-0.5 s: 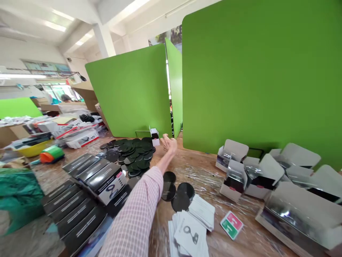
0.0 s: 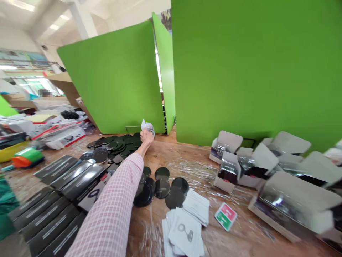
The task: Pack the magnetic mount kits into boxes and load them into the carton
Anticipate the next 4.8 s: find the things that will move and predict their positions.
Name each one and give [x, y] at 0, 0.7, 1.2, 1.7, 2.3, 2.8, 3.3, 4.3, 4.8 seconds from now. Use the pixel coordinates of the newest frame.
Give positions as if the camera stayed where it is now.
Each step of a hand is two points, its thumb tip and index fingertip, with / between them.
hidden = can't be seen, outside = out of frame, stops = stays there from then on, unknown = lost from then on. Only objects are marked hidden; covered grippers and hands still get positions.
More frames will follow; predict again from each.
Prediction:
magnetic mount kit box: [148, 129] [182, 174] hidden outside stops
white instruction card: [185, 232] [185, 232] [185, 232] [186, 235] outside outside outside hidden hidden
black round disc: hidden hidden hidden hidden hidden [148, 198] outside outside hidden
left hand: [153, 133]/[149, 132] [164, 179]/[158, 175] outside [200, 243]/[191, 231] outside [155, 205]/[154, 199] outside/[157, 242] outside outside

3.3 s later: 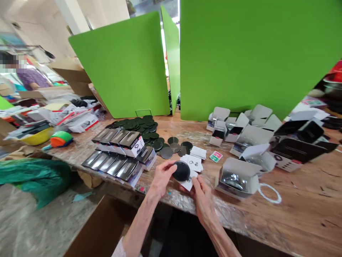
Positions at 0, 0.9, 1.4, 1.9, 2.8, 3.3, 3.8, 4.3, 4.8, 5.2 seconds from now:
magnetic mount kit box: [237, 180] [225, 181] [229, 182] [228, 187] [226, 187] [144, 146] stops
magnetic mount kit box: [258, 158] [258, 158] [258, 158] [258, 158] [258, 158] [258, 158] [250, 170] [255, 172] stops
black round disc: [181, 171] [222, 176] hidden hidden hidden hidden hidden hidden hidden hidden
white instruction card: [193, 163] [193, 163] [193, 163] [193, 163] [193, 163] [193, 163] [193, 163] [192, 163] [196, 161] [209, 168]
black round disc: hidden hidden hidden hidden hidden hidden [164, 153] [173, 161] [178, 165] [200, 168]
left hand: [177, 165]/[179, 162] [218, 178]/[216, 169] [221, 187]/[215, 172] [222, 191]/[221, 176] [218, 191]/[223, 187] [144, 146]/[142, 142] [172, 155]/[171, 150] [176, 160]/[176, 158] [177, 160]/[178, 159] [194, 162]/[198, 161]
right hand: [192, 176]/[188, 173] [236, 183]/[227, 172] [253, 186]/[248, 171] [237, 195]/[234, 181] [238, 200]/[230, 180] unknown

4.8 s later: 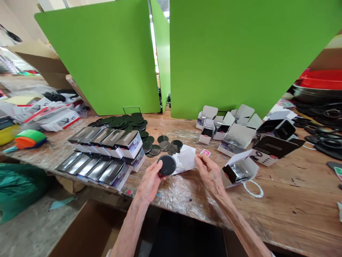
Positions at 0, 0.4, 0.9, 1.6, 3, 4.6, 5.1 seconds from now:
magnetic mount kit box: [239, 169] [239, 169] [227, 173] [227, 173] [228, 174] [212, 185] [33, 165]
white instruction card: [185, 160] [197, 167] [244, 170] [261, 175] hidden hidden hidden
black round disc: [167, 166] [189, 167] [238, 175] [232, 217] hidden hidden hidden
left hand: [165, 161]/[167, 159] [182, 161]/[187, 160] [219, 170]/[220, 162] [231, 228]/[244, 216] [220, 176]/[213, 163] [202, 194]/[203, 183] [48, 160]/[44, 157]
right hand: [196, 158]/[194, 161] [202, 167]/[199, 165] [250, 171]/[243, 165] [270, 184]/[268, 180] [248, 178]/[243, 165] unknown

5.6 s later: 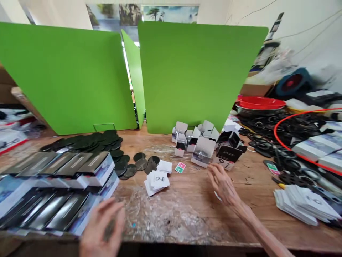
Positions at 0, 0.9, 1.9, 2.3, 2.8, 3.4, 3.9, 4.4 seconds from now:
magnetic mount kit box: [203, 152] [203, 152] [203, 152] [203, 152] [203, 152] [201, 184] [194, 186] [196, 188]
white instruction card: [159, 179] [159, 179] [162, 169] [165, 169] [201, 160] [203, 174] hidden hidden
black round disc: hidden hidden [151, 187] [158, 173] [191, 160] [199, 177] [191, 182] hidden
black round disc: hidden [138, 168] [149, 170] [156, 194] [147, 176] hidden hidden hidden
left hand: [127, 217]/[131, 210] [146, 168]/[141, 163] [145, 165]/[142, 169] [154, 183]/[150, 186] [147, 170]/[144, 171] [193, 180]/[195, 172] [188, 187]/[189, 178] [190, 191]/[182, 178]
right hand: [208, 173]/[204, 168] [177, 196]/[172, 186] [165, 168]/[164, 169] [163, 169]/[164, 171] [198, 162]/[197, 164] [211, 177]/[202, 178] [198, 185]/[194, 175] [207, 192]/[201, 179]

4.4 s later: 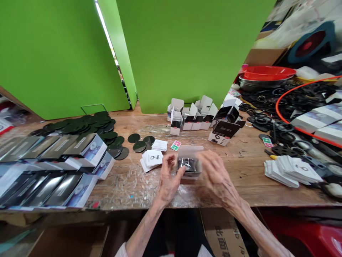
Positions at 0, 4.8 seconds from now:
magnetic mount kit box: [189, 163] outside
left hand: [184, 167]/[176, 155] [173, 225]/[176, 219]
right hand: [200, 167]/[194, 155] [234, 128]/[234, 127]

